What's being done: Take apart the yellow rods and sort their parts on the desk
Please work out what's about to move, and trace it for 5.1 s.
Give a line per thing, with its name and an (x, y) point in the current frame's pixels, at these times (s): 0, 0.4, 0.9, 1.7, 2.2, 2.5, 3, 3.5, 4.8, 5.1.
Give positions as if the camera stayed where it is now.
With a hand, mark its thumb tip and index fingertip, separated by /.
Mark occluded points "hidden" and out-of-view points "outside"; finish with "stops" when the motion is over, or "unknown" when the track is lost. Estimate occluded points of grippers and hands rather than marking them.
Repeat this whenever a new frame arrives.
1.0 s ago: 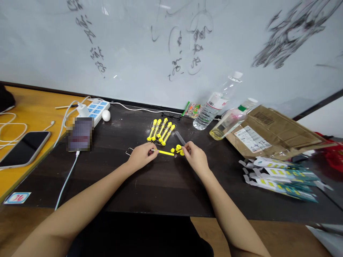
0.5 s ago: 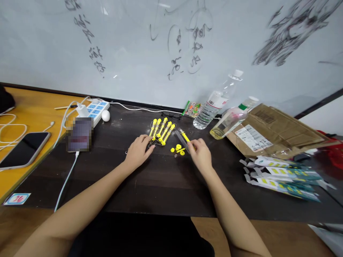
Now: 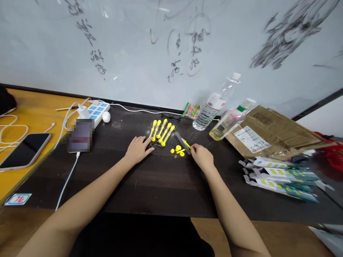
yellow and clear rod with hook: (152, 130) (151, 130) (150, 132) (148, 122) (171, 145) (172, 144) (175, 141) (166, 148) (163, 164) (163, 158)
yellow and clear rod with hook: (156, 131) (156, 131) (156, 131) (147, 135) (152, 136) (151, 142) (151, 137) (153, 138) (151, 127) (151, 127)
small yellow end cap: (155, 123) (154, 124) (154, 124) (164, 114) (192, 146) (192, 146) (195, 146) (185, 154) (181, 150) (179, 152)
left hand: (186, 144)/(185, 134) (181, 140)/(181, 137) (181, 139)/(182, 138) (168, 124)/(167, 125) (187, 139)/(185, 140) (185, 138)/(186, 134) (182, 140)/(181, 141) (183, 140)/(185, 142) (185, 141)/(185, 134) (198, 158)/(201, 152)
right hand: (225, 144)/(224, 145) (224, 142)/(223, 143) (222, 142)/(221, 143) (221, 139)/(217, 139) (218, 140)/(213, 136) (217, 141)/(215, 139) (220, 139)/(219, 137) (208, 147)/(209, 144) (209, 148)/(209, 147) (206, 150)/(206, 149)

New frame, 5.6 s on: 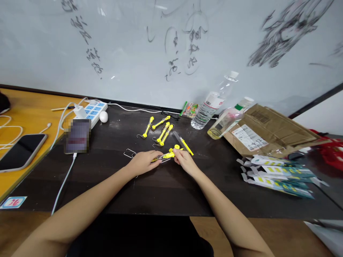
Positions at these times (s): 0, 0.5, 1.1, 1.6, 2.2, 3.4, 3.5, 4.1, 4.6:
left hand: (193, 157)/(196, 152) (192, 157)/(196, 155) (191, 156)/(192, 154) (192, 156)/(189, 157) stops
right hand: (206, 145)/(210, 157) (205, 147)/(207, 156) (205, 148)/(206, 156) (203, 151)/(206, 156) (203, 151)/(204, 152) (203, 150)/(206, 159) (203, 151)/(208, 158) (202, 156)/(204, 153) (203, 152)/(206, 158)

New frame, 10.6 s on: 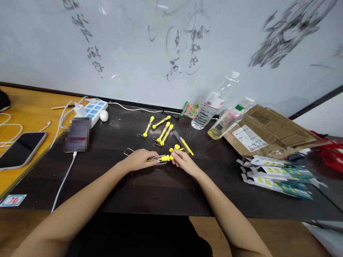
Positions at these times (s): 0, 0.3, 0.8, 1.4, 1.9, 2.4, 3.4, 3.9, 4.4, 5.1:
small yellow end cap: (171, 158) (170, 156) (171, 158) (171, 156) (171, 159) (171, 157) (172, 157) (172, 156) (180, 148) (185, 152)
right hand: (205, 149)/(206, 156) (203, 153)/(206, 154) (204, 150)/(204, 153) (203, 155)/(206, 153) (203, 150)/(207, 158) (205, 150)/(205, 151) (205, 148)/(206, 156) (202, 154)/(205, 152) (210, 145)/(214, 143) (219, 150)/(218, 148)

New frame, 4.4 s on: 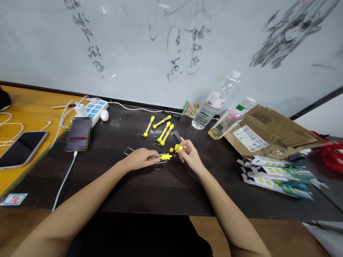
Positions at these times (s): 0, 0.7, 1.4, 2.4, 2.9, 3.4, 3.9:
left hand: (192, 156)/(189, 156) (192, 156)/(189, 156) (192, 157)/(189, 157) (186, 154)/(193, 155) (188, 157)/(193, 154) (194, 156)/(193, 154) (193, 153)/(193, 147)
right hand: (210, 145)/(215, 143) (219, 149)/(219, 148) (217, 143)/(214, 141) (203, 151)/(201, 153) (203, 152)/(201, 152) (201, 153)/(201, 147) (195, 155)/(195, 157)

